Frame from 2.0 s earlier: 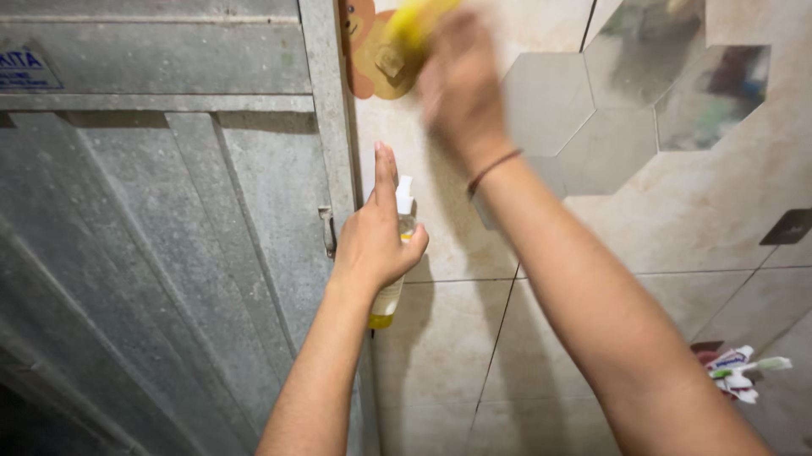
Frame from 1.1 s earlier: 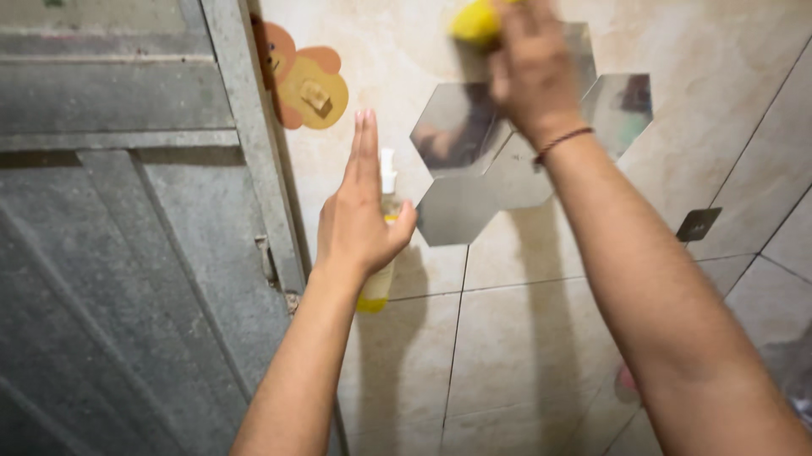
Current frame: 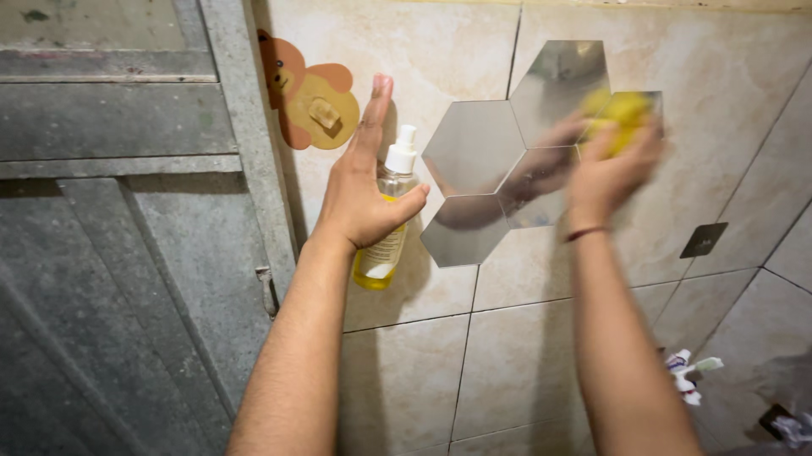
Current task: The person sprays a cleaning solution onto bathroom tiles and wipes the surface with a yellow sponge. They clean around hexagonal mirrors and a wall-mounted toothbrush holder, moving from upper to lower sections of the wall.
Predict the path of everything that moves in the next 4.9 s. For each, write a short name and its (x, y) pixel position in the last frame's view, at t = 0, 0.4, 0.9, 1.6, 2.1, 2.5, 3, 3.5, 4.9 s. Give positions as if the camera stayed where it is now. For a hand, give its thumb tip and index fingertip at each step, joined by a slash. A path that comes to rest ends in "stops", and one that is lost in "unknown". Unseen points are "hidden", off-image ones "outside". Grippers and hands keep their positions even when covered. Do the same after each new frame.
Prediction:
yellow sponge: (624, 119) (613, 142) (508, 175) (611, 123) (552, 132) (461, 132) (539, 86) (724, 31) (451, 208)
spray bottle with yellow liquid: (390, 213) (392, 209) (389, 210) (388, 211) (392, 211) (390, 207) (397, 205) stops
right hand: (612, 121)/(655, 102) (609, 158)/(624, 134) (520, 194)/(525, 157) (605, 130)/(619, 107) (551, 148)/(551, 126) (460, 160)/(462, 128) (529, 101)/(546, 69) (721, 34)/(749, 19) (437, 223)/(446, 194)

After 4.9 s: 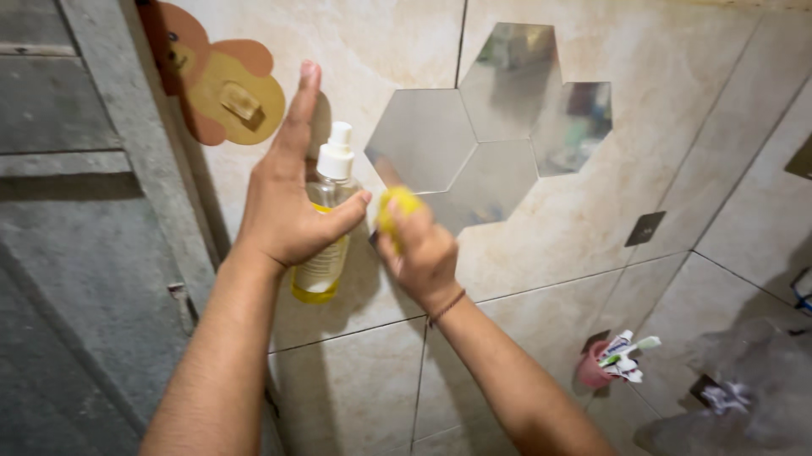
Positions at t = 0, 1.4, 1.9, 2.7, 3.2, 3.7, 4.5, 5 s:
yellow sponge: (400, 215) (625, 143) (477, 59) (650, 51) (567, 3) (453, 1) (346, 15) (425, 27)
spray bottle with yellow liquid: (327, 217) (326, 233) (327, 225) (334, 216) (334, 224) (327, 221) (336, 229) (328, 232)
left hand: (360, 199)/(306, 70) (364, 215)/(312, 97) (361, 212)/(310, 80) (366, 202)/(314, 76) (368, 207)/(314, 72) (364, 205)/(304, 65) (375, 209)/(318, 73) (368, 212)/(306, 77)
right hand: (385, 232)/(394, 201) (627, 130)/(641, 131) (477, 69)/(480, 53) (655, 37)/(662, 30) (555, 2)/outside (424, 5)/(443, 12) (334, 16)/(360, 16) (407, 53)/(421, 48)

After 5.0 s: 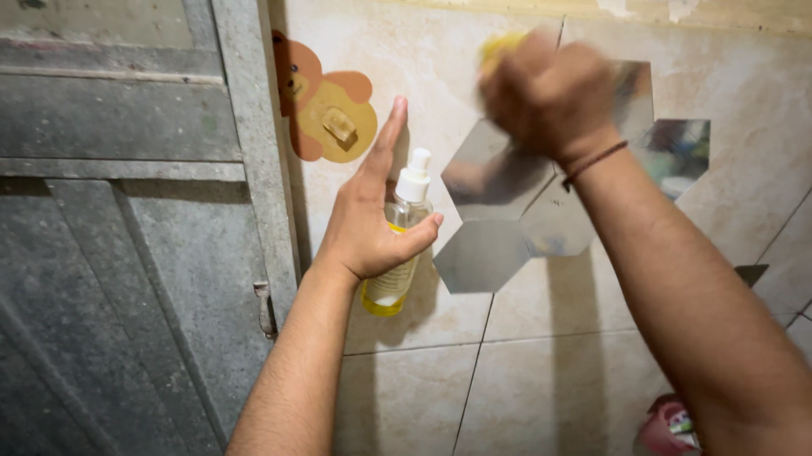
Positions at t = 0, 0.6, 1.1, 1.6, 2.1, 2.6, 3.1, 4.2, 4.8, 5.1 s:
yellow sponge: (504, 53) (511, 131) (598, 106) (648, 122) (523, 260) (509, 258) (446, 274) (390, 316) (348, 344) outside
spray bottle with yellow liquid: (400, 236) (399, 230) (402, 225) (409, 227) (398, 219) hidden hidden outside outside outside
left hand: (436, 220)/(396, 97) (430, 218)/(393, 96) (432, 213)/(397, 89) (437, 211)/(403, 85) (417, 203)/(376, 109) unknown
right hand: (483, 76)/(498, 71) (520, 122)/(536, 121) (570, 118)/(585, 115) (622, 123)/(637, 123) (509, 274)/(529, 247) (506, 303)/(517, 265) (451, 322)/(447, 291) (393, 353)/(375, 329) (355, 375)/(331, 355) outside

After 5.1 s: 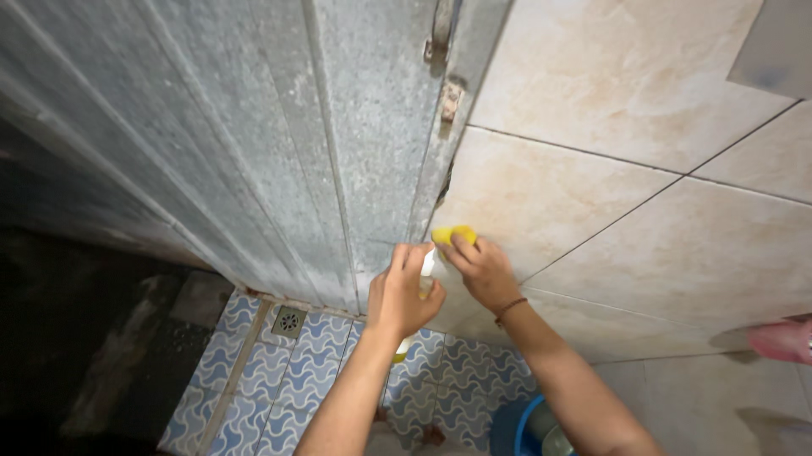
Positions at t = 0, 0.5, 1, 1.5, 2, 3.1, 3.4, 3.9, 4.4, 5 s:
yellow sponge: (454, 237) (512, 212) (585, 194) (539, 257) (756, 130) (649, 295) (751, 247) (639, 299) (676, 289) (743, 281)
spray bottle with yellow liquid: (416, 304) (447, 322) (474, 336) (499, 338) (525, 322) (598, 331) (626, 328) (651, 330) (635, 327) (712, 333)
left hand: (437, 281)/(431, 244) (465, 299)/(457, 261) (494, 313)/(485, 274) (520, 316)/(515, 275) (545, 303)/(542, 264) (616, 312)/(616, 276) (644, 304)/(646, 271) (669, 309)/(677, 276) (651, 305)/(653, 273) (733, 317)/(743, 282)
right hand: (466, 258)/(442, 238) (519, 239)/(501, 220) (590, 224)/(571, 208) (547, 277)/(531, 259) (710, 178)/(721, 146) (646, 306)/(648, 287) (727, 274)/(744, 250) (632, 309)/(640, 288) (663, 299)/(684, 281) (722, 291)/(761, 276)

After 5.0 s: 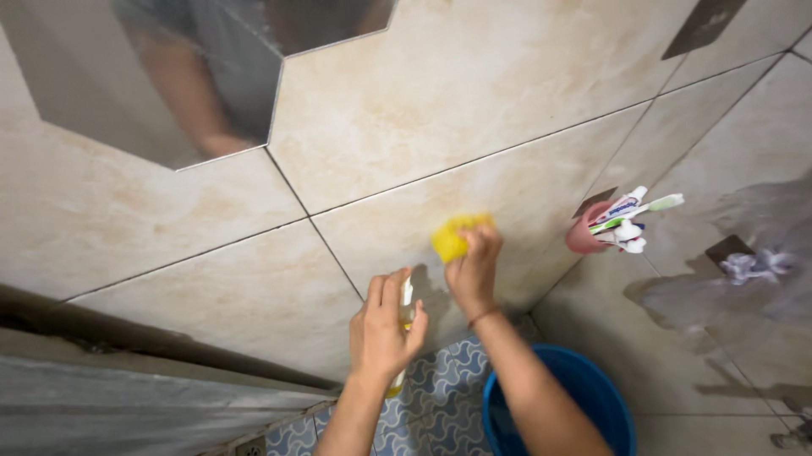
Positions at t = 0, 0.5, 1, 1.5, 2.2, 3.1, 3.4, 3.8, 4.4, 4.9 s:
yellow sponge: (461, 237) (505, 176) (520, 231) (533, 222) (424, 274) (458, 263) (401, 309) (444, 290) (381, 263) (294, 350)
spray bottle with yellow liquid: (402, 334) (445, 323) (441, 327) (412, 345) (370, 369) (291, 411) (287, 431) (276, 436) (248, 452) outside
left hand: (419, 304)/(406, 271) (464, 297)/(456, 261) (460, 303)/(451, 266) (430, 315)/(417, 280) (386, 337)/(368, 303) (304, 373)/(277, 344) (298, 394)/(272, 366) (288, 398)/(262, 372) (260, 413)/(233, 388) (227, 445)/(199, 420)
right hand: (459, 251)/(463, 229) (508, 202)/(526, 169) (515, 230)/(536, 225) (523, 223)/(542, 220) (427, 270)/(442, 266) (455, 257)/(471, 259) (401, 300)/(408, 297) (436, 286)/(430, 283) (372, 270)/(385, 264) (306, 367)/(289, 364)

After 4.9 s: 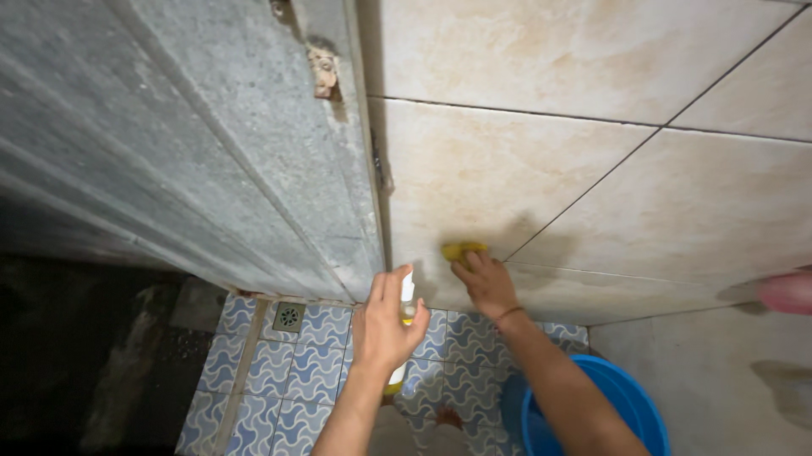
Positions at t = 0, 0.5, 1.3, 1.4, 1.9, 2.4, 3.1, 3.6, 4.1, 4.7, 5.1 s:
yellow sponge: (463, 252) (480, 115) (449, 208) (541, 103) (470, 238) (571, 141) (568, 181) (716, 104) outside (806, 138) (609, 239)
spray bottle with yellow liquid: (402, 329) (369, 322) (366, 339) (375, 332) (403, 335) (469, 316) (493, 304) (527, 300) (601, 292) (578, 301) (528, 297)
left hand: (420, 301)/(408, 265) (387, 293)/(369, 258) (383, 309)/(364, 272) (393, 300)/(373, 263) (420, 300)/(400, 262) (489, 283)/(465, 231) (514, 268)/(491, 209) (553, 268)/(541, 219) (635, 264)/(633, 211) (609, 271)/(602, 220) (558, 264)/(544, 213)
right hand: (465, 274)/(454, 261) (469, 163)/(454, 135) (458, 227)/(451, 216) (518, 158)/(531, 120) (480, 260)/(469, 246) (563, 174)/(559, 150) (566, 206)/(559, 185) (693, 150)/(718, 109) (771, 163)/outside (789, 191)/(811, 158) (616, 254)/(610, 224)

